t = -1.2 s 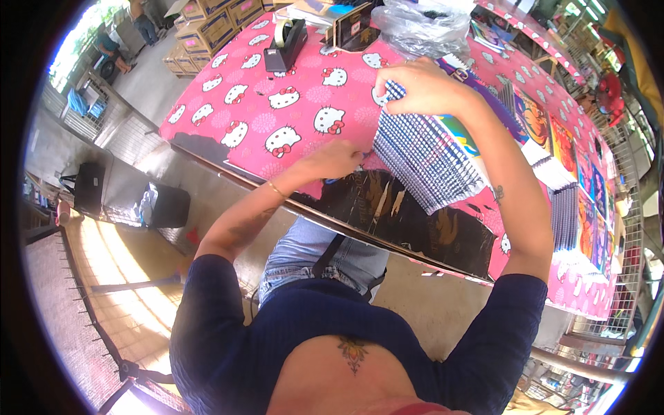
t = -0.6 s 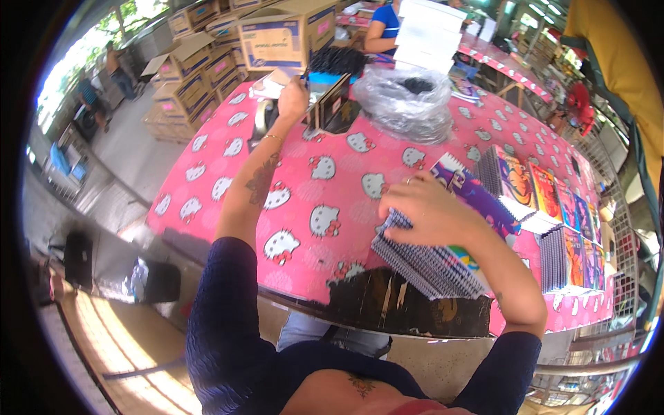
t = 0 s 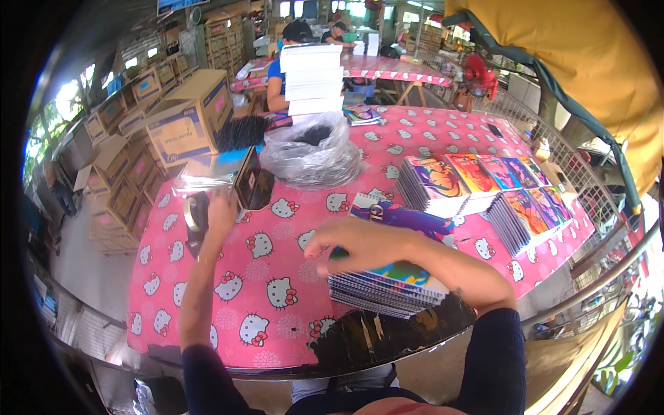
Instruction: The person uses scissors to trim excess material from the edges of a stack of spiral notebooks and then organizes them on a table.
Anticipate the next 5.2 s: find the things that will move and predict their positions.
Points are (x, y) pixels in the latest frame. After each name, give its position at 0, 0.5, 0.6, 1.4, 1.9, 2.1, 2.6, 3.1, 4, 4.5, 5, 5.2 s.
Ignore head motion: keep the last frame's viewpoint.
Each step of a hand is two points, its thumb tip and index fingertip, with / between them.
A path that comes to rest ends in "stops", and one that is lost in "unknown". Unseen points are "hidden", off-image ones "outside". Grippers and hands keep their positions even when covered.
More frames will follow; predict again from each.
mint green plastic stool: hidden hidden hidden hidden hidden hidden (374, 392) (387, 388) (425, 343) hidden hidden hidden
left hand: (235, 199)/(229, 189) (347, 344)/(342, 329) (346, 348)/(340, 336) (345, 343)/(342, 337) (253, 333)/(234, 313) (237, 331)/(214, 313) (245, 333)/(227, 312) (240, 334)/(225, 314) (238, 327)/(223, 306) (349, 338)/(353, 324) (350, 291)/(364, 299) (326, 291)/(352, 293)
right hand: (324, 271)/(313, 254) (449, 236)/(444, 233) (426, 287)/(426, 280) (416, 308)/(422, 288) (427, 300)/(435, 284) (441, 298)/(446, 282) (438, 375)/(445, 377) (410, 411)/(402, 401) (393, 398)/(386, 393) (484, 294)/(474, 287) (435, 215)/(411, 223) (438, 238)/(420, 244)

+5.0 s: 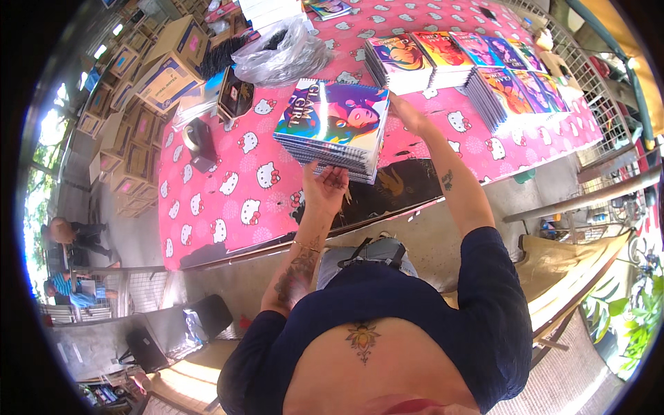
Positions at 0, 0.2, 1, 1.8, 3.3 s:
stack of purple-green Glam Girl spiral notebooks: (334, 122) (330, 133) (394, 141) (467, 97) (466, 98)
stack of pastel yellow-purple spiral notebooks: (355, 173) (355, 173) (355, 173) (355, 173) (348, 77)
left hand: (312, 162)/(329, 169) (292, 165)/(320, 165) (371, 185)/(341, 161) (456, 108)/(438, 104) (330, 76)/(332, 76)
right hand: (386, 88)/(372, 98) (386, 108)/(381, 116) (440, 177)/(428, 145) (461, 168)/(456, 164) (379, 91)/(380, 90)

